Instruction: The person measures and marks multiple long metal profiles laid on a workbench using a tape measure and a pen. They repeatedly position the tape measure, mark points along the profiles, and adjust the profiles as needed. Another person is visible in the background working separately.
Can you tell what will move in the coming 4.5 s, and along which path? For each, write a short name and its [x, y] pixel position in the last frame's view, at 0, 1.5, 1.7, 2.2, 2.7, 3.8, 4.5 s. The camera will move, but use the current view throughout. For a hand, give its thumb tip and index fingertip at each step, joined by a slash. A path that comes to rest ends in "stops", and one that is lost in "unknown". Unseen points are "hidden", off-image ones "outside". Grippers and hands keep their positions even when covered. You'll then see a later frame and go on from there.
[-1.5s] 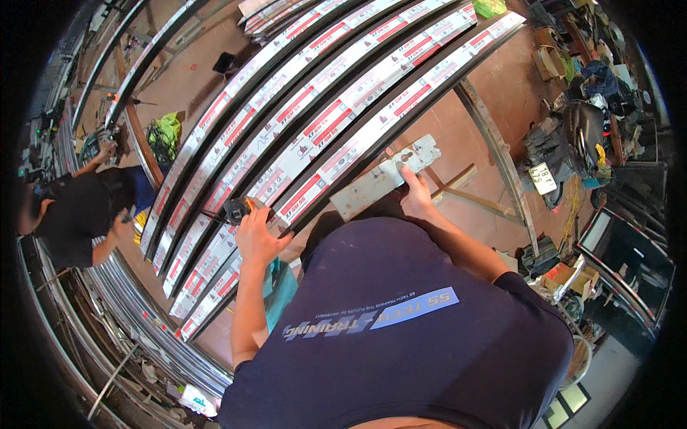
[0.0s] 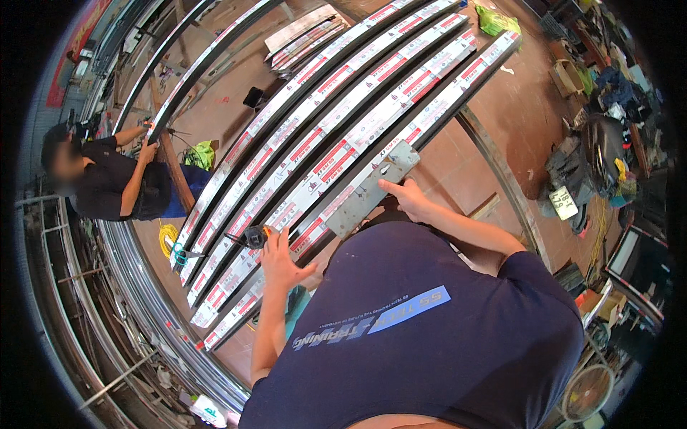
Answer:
blue pen: hidden [409, 132] [416, 125] [404, 160] [405, 160] [402, 154] [405, 149]
long metal profile with white and red film: [360, 184] [370, 187] [374, 189] [369, 195] stops
left hand: [312, 261]/[288, 229] [342, 237]/[321, 208] [345, 237]/[324, 207] [347, 228]/[327, 204] stops
right hand: [379, 182]/[382, 184] [413, 166]/[392, 133] [399, 142]/[390, 133] [395, 164]/[393, 160] [397, 165]/[395, 162] [391, 157]/[394, 157] [395, 152]/[395, 151]

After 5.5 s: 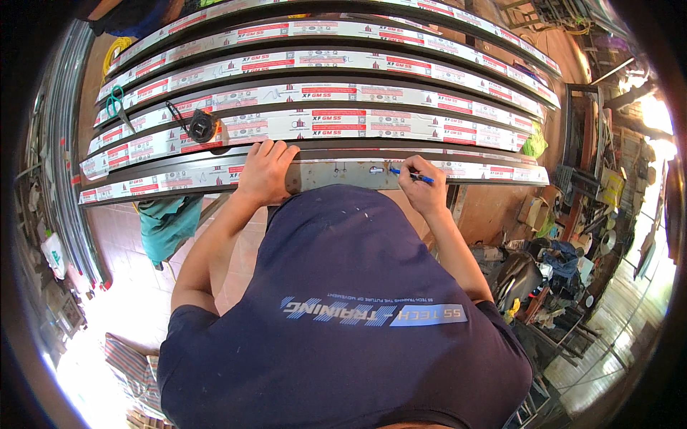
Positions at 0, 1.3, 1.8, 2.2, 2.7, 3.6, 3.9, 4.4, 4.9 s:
blue pen: [411, 175] [366, 170] [359, 170] [361, 166] [403, 160] [412, 161] [413, 162] [412, 163] [431, 169]
left hand: [292, 185]/[296, 151] [290, 189]/[298, 151] [290, 189]/[297, 150] [292, 189]/[297, 150] [283, 186]/[291, 147] [279, 194]/[287, 168] [278, 192]/[283, 164] [287, 190]/[276, 165] [293, 190]/[280, 166]
right hand: [403, 169]/[404, 166] [352, 171]/[352, 166] [348, 172]/[347, 165] [349, 166]/[349, 161] [393, 185]/[391, 155] [408, 180]/[400, 158] [404, 178]/[401, 159] [400, 179]/[399, 156] [417, 167]/[412, 159]

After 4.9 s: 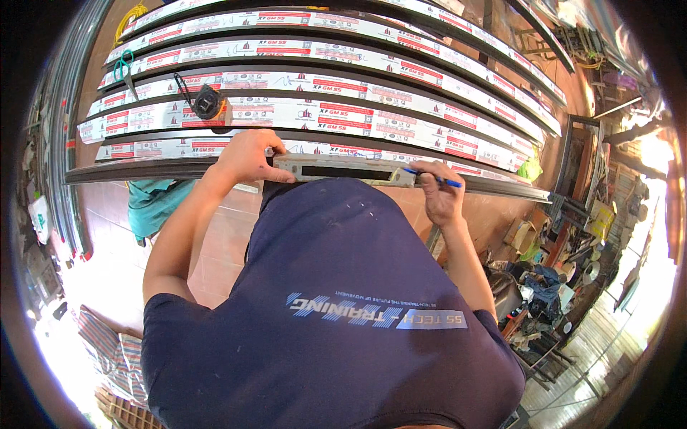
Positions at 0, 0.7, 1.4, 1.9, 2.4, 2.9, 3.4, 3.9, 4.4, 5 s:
rusty metal template jig: [343, 169] [343, 167] [322, 166] [316, 165] [335, 170] [342, 171] [345, 143] [346, 135] [351, 138] [352, 138]
blue pen: [432, 177] [402, 177] [327, 166] [325, 167] [383, 151] [436, 166] [424, 140] [420, 132] [426, 134] [406, 152]
long metal profile with white and red film: [331, 161] [327, 158] [304, 156] [303, 156] [315, 158] [328, 164] [326, 146] [325, 137] stops
left hand: [290, 181]/[280, 155] [291, 179]/[279, 154] [295, 178]/[280, 151] [297, 177]/[280, 152] [283, 186]/[281, 145] [258, 179]/[259, 155] [265, 143]/[259, 123] [284, 128]/[272, 101] [334, 159]/[337, 124] [333, 158]/[340, 125]
right hand: [418, 173]/[413, 164] [389, 176]/[393, 176] [320, 173]/[319, 167] [316, 173]/[313, 167] [360, 157]/[361, 151] [412, 191]/[424, 164] [408, 172]/[414, 136] [407, 169]/[408, 127] [408, 162]/[419, 125] [392, 142]/[390, 144]

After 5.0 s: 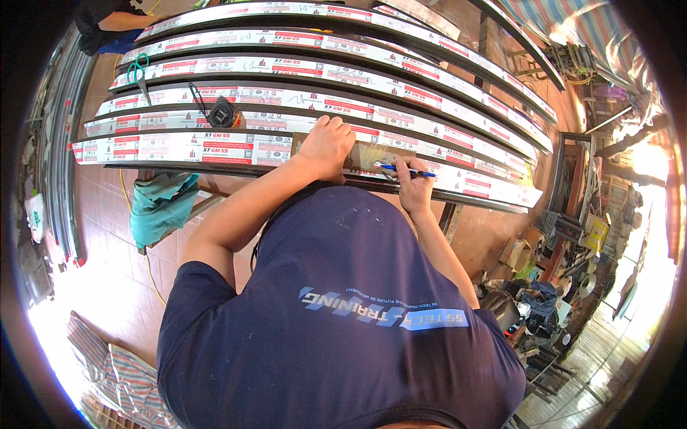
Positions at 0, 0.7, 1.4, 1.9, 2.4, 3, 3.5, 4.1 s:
blue pen: [408, 171] [399, 172] [403, 172] [406, 167] [402, 164] [400, 158] [404, 157] [420, 161]
right hand: [396, 161]/[393, 163] [387, 168]/[390, 165] [397, 167]/[399, 165] [396, 163]/[396, 161] [390, 160]/[392, 160] [387, 159]/[389, 159] [391, 156]/[393, 159] [404, 155]/[405, 156]

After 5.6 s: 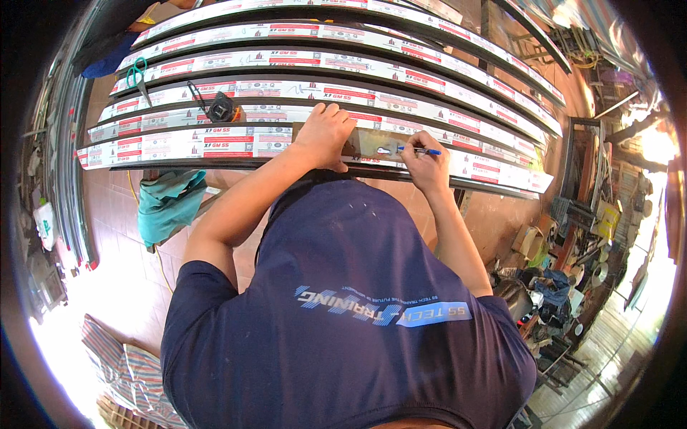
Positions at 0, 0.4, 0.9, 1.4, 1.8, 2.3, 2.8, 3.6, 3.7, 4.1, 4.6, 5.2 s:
rusty metal template jig: [360, 144] [346, 142] [345, 141] [344, 139] [344, 141] [345, 142] [356, 144] [346, 142] [344, 144] [342, 147] [337, 152] [352, 150]
blue pen: [419, 150] [376, 147] [374, 146] [369, 146] [366, 141] [383, 133] [389, 138] [324, 103] [306, 92] [306, 103] [290, 105] [290, 105]
long metal profile with white and red film: [333, 146] [333, 146] [333, 146] [333, 146] [333, 146] [333, 146] [333, 146] [333, 146] [333, 146] [333, 146] [317, 150] [319, 155]
left hand: [338, 166]/[347, 129] [316, 166]/[327, 125] [319, 165]/[324, 128] [318, 165]/[326, 127] [320, 164]/[323, 129] [337, 161]/[337, 103] [365, 173]/[375, 116] [317, 139]/[314, 99] [305, 127]/[298, 92] [294, 139]/[294, 105] [277, 165]/[276, 133] [279, 169]/[279, 146]
right hand: [404, 144]/[406, 142] [363, 148]/[365, 143] [362, 146]/[364, 143] [355, 146]/[358, 142] [352, 143]/[355, 139] [362, 130]/[364, 127] [365, 135]/[366, 132] [340, 150]/[342, 138] [351, 153]/[356, 134] [359, 166]/[373, 131] [345, 158]/[359, 131] [349, 147]/[366, 134]

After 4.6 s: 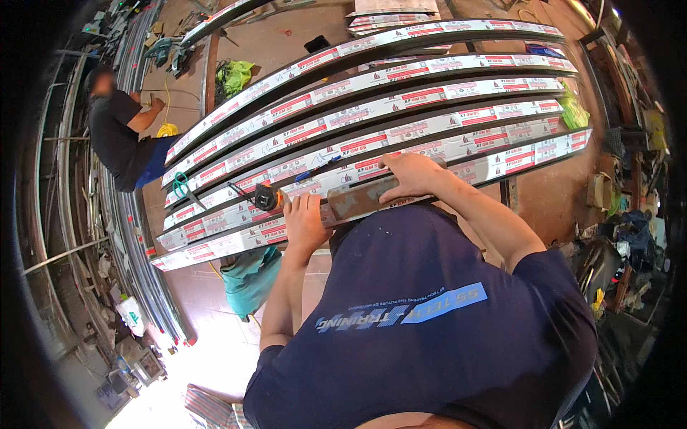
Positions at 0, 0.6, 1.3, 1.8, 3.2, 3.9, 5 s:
rusty metal template jig: [376, 196] [388, 190] [469, 70] [460, 128] [465, 125] [316, 128] [321, 129]
blue pen: [318, 168] [318, 168] [318, 168] [333, 164] [328, 233] [313, 274] [319, 247]
black and orange tape measure: [267, 197] [267, 197] [267, 197] [267, 197] [345, 239] [324, 274] [332, 251]
long metal profile with white and red film: [360, 201] [365, 202] [365, 198] [357, 200] [357, 200] [357, 200] [348, 167]
left hand: [331, 224]/[319, 199] [334, 227]/[326, 209] [333, 226]/[325, 199] [331, 174]/[325, 163] [340, 244]/[334, 226] [311, 272]/[322, 259] [324, 247]/[337, 236]
right hand: [384, 200]/[389, 170] [383, 190]/[396, 170] [485, 59]/[469, 68] [475, 109]/[449, 120] [480, 112]/[448, 118] [330, 135]/[322, 112] [401, 187]/[383, 149]

